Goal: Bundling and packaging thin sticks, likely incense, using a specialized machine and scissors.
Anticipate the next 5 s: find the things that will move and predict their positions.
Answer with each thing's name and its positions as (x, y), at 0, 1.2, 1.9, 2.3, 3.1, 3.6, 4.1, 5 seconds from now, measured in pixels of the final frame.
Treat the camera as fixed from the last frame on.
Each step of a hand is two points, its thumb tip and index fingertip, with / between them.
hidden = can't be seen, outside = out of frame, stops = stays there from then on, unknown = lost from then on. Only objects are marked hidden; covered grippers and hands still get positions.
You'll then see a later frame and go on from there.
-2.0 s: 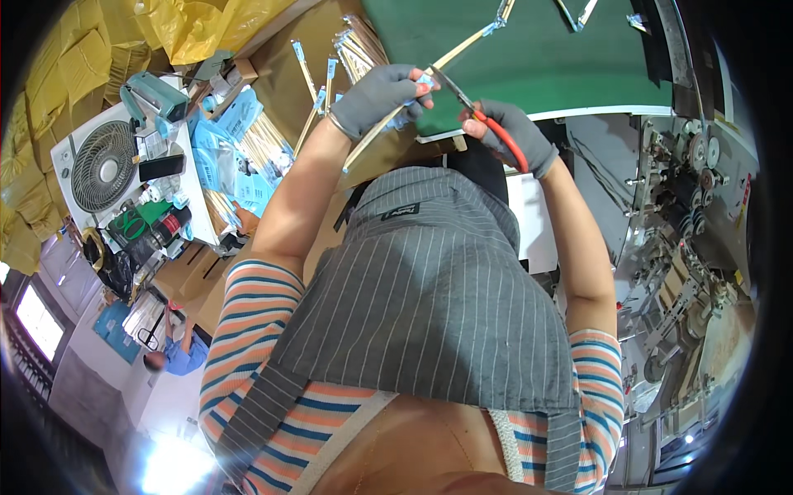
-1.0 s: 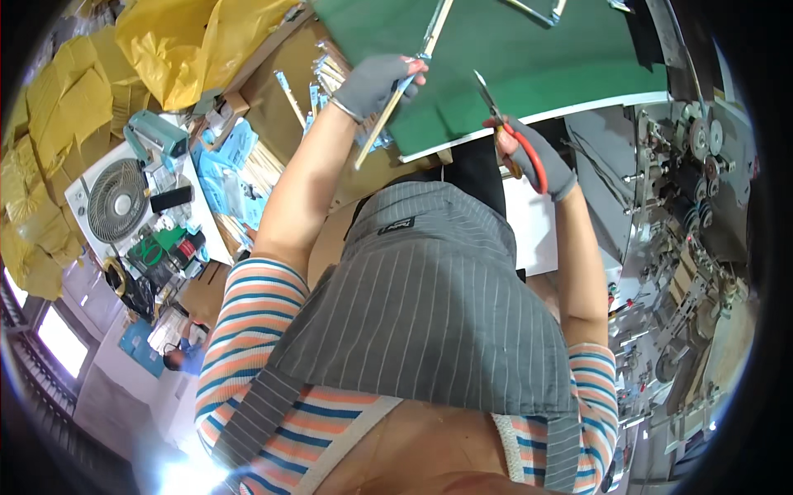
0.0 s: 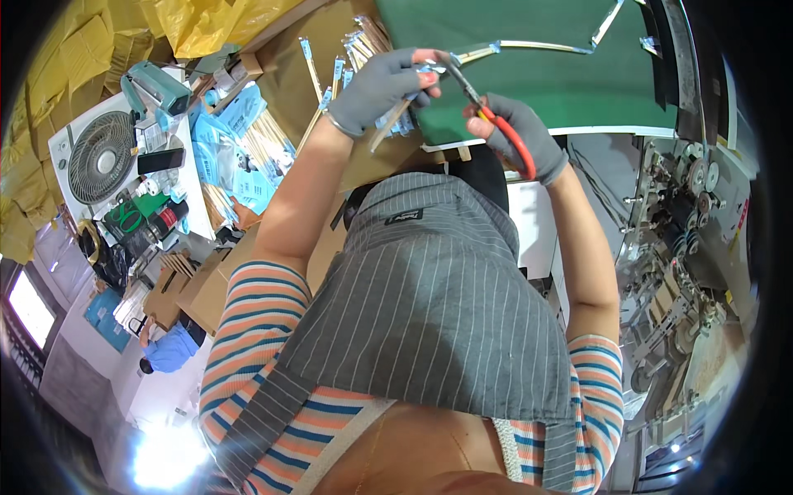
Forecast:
red and yellow scissors: (486, 114) (529, 162) (447, 151) (448, 149) (436, 150) (438, 149) (447, 138) (519, 144)
wrapped chopstick pair: (475, 54) (394, 118) (353, 133) (346, 139) (346, 142) (339, 142) (344, 133) hidden
wrapped chopstick pair: (543, 47) (469, 43) (435, 63) (429, 57) (432, 64) (431, 56) (427, 53) (423, 107)
wrapped chopstick pair: hidden hidden (517, 36) (501, 40) (501, 40) (501, 40) (501, 40) (515, 36)
left hand: (429, 75)/(441, 62) (429, 87)/(433, 88) (385, 114)/(401, 116) (382, 104)/(400, 110) (386, 107)/(402, 112) (375, 108)/(391, 110) (372, 93)/(389, 99) (461, 71)/(460, 71)
right hand: (468, 131)/(470, 121) (517, 175)/(510, 154) (441, 180)/(423, 138) (437, 185)/(423, 133) (419, 187)/(415, 127) (423, 185)/(410, 126) (424, 160)/(426, 135) (508, 151)/(503, 131)

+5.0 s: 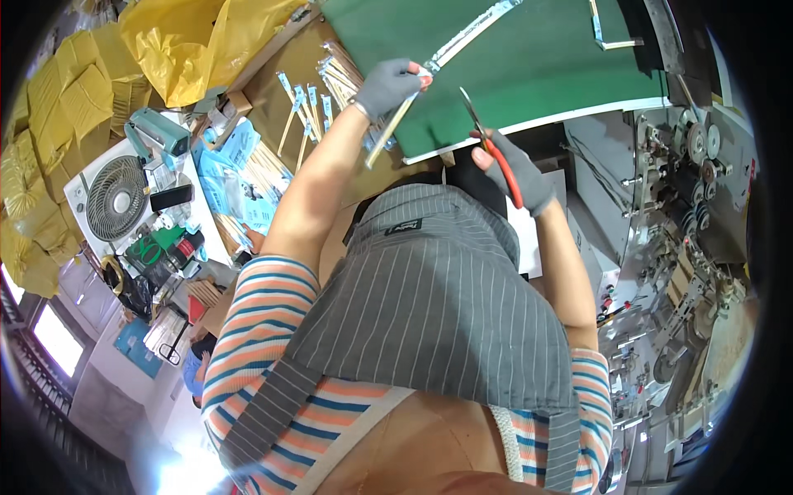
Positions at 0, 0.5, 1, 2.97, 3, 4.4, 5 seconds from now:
red and yellow scissors: (488, 145) (460, 124) (459, 123) (525, 138) (527, 139) (484, 148) (467, 152)
wrapped chopstick pair: (395, 121) (384, 131) (360, 130) hidden hidden hidden hidden
wrapped chopstick pair: (471, 33) (451, 49) (444, 55) hidden hidden hidden hidden
wrapped chopstick pair: hidden hidden hidden (562, 14) (564, 16) (495, 89) (487, 90)
strip of wrapped chopsticks: hidden hidden hidden (621, 43) (621, 43) (579, 92) (572, 98)
left hand: (426, 79)/(427, 79) (414, 90)/(421, 91) (385, 82)/(390, 81) outside outside (439, 106)/(443, 66) (426, 106)/(429, 64)
right hand: (475, 153)/(473, 134) (450, 135)/(441, 120) (445, 144)/(452, 129) (515, 146)/(511, 135) (517, 147)/(512, 135) (476, 167)/(465, 137) (449, 167)/(451, 144)

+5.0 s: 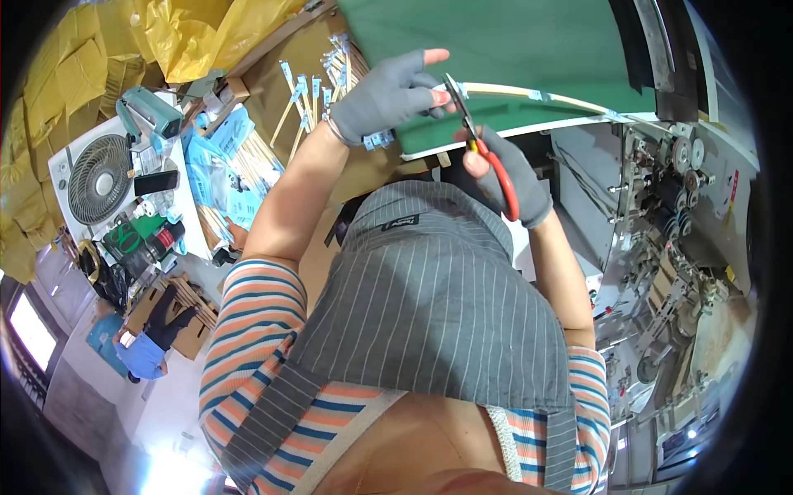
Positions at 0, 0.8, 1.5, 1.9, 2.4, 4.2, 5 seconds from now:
red and yellow scissors: (478, 146) (570, 173) (554, 124) (584, 152) (631, 159) (607, 279) (611, 300)
wrapped chopstick pair: (501, 90) (503, 65) (550, 66) hidden hidden hidden (693, 181)
strip of wrapped chopsticks: (576, 104) (569, 89) (580, 92) (587, 81) (625, 94) (649, 91) (678, 99)
left hand: (444, 98)/(446, 62) (518, 84)/(511, 72) (530, 81)/(523, 85) (511, 40)/(500, 27) (608, 90)/(603, 81) (640, 67)/(646, 58) (664, 88)/(658, 80)
right hand: (464, 157)/(461, 139) (545, 174)/(532, 166) (530, 127)/(520, 117) (554, 152)/(544, 143) (603, 159)/(595, 147) (591, 277)/(597, 279) (566, 290)/(575, 286)

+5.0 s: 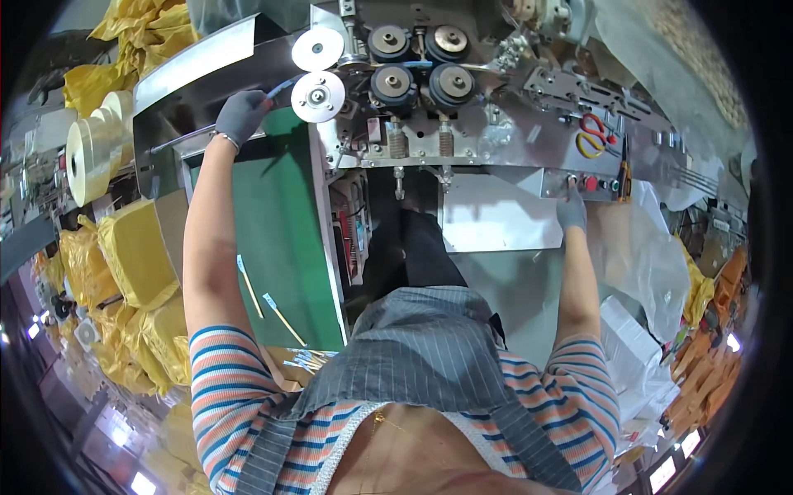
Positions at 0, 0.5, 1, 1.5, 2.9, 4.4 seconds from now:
strip of wrapped chopsticks: (263, 99) (225, 110) (155, 187) (261, 458) (320, 479) hidden
left hand: (269, 102)/(266, 106) (229, 114)/(226, 118) (162, 192)/(164, 191) (256, 446)/(258, 436) (320, 468)/(324, 462) (293, 396)/(296, 396)
right hand: (564, 199)/(569, 178) (562, 200)/(571, 178) (572, 188)/(580, 168) (245, 426)/(260, 424) (313, 466)/(322, 462) (618, 132)/(618, 130)

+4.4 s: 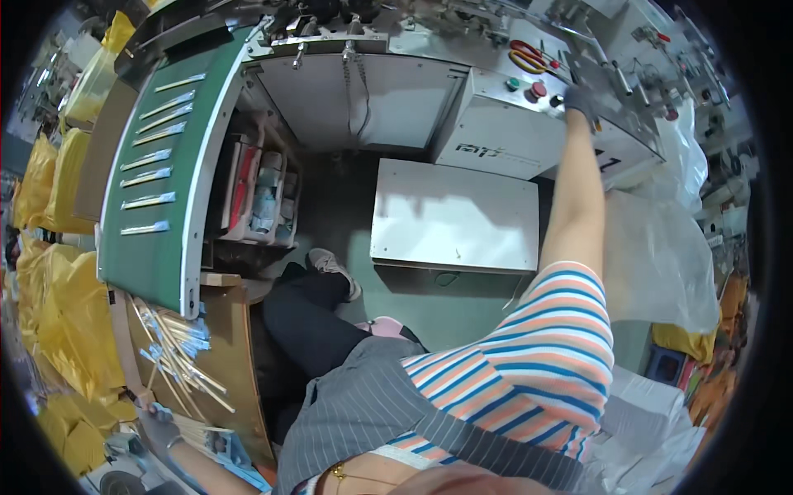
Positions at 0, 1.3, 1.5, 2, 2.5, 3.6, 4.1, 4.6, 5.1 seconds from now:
red and yellow scissors: (535, 58) (486, 118) (268, 353) (206, 427) (185, 422) hidden hidden hidden hidden
strip of wrapped chopsticks: hidden (187, 409) (210, 448) (207, 465) (191, 464) hidden hidden hidden hidden
bundle of wrapped chopsticks: (176, 350) (176, 350) (176, 350) (176, 350) (176, 350) (176, 350) (176, 350) (180, 334) (195, 327)
left hand: (139, 398)/(143, 400) (156, 380)/(157, 361) (169, 413)/(166, 389) (175, 442)/(171, 425) (162, 443)/(157, 426) (183, 373)/(174, 385) (180, 356)/(170, 378) (198, 350)/(180, 364) (162, 336)/(183, 331)
right hand: (576, 87)/(578, 91) (466, 133)/(473, 112) (280, 390)/(252, 334) (215, 461)/(202, 421) (191, 454)/(183, 416) (495, 29)/(488, 19) (153, 313)/(158, 305) (143, 312)/(148, 306) (175, 330)/(183, 298)

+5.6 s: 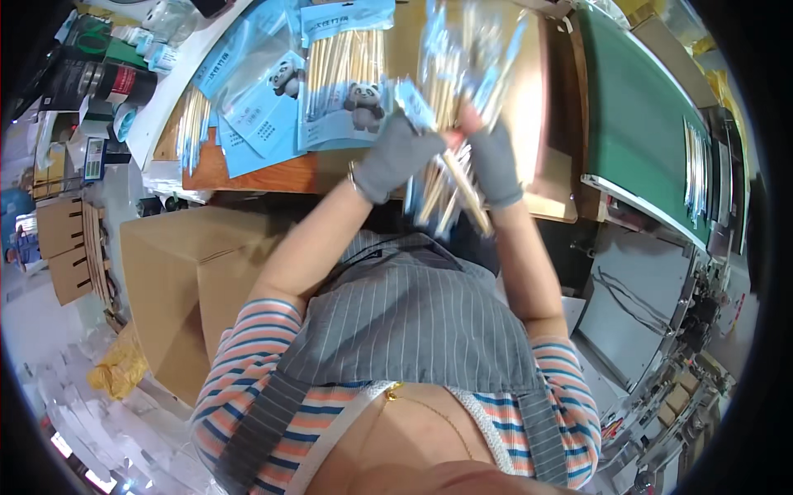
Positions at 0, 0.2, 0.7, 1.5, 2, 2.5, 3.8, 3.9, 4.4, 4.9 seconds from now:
bundle of wrapped chopsticks: (455, 121) (461, 64) (453, 82) (377, 239) (394, 224) (407, 230) (406, 243) (411, 240) (465, 170) (441, 151)
wrapped chopstick pair: hidden hidden hidden hidden (205, 115) (372, 173) hidden hidden hidden hidden
blue panda plastic bag: (263, 89) (263, 89) (263, 89) (263, 89) (263, 89) (263, 89) (308, 113) (350, 126) (381, 167) (387, 161)
left hand: (454, 141)/(456, 112) (455, 118)/(449, 55) (442, 119)/(453, 61) (197, 118)/(186, 125) (211, 131)/(207, 135) (347, 203)/(356, 232) (409, 166)/(417, 140) (406, 187)/(416, 160) (418, 126)/(426, 139) (401, 117)/(411, 124)
right hand: (462, 113)/(450, 113) (446, 97)/(456, 45) (425, 125)/(472, 39) (378, 153)/(381, 162) (400, 135)/(404, 144) (405, 145)/(381, 114) (410, 144)/(392, 133) (433, 163)/(415, 167) (493, 175)/(470, 180) (492, 148)/(460, 147)

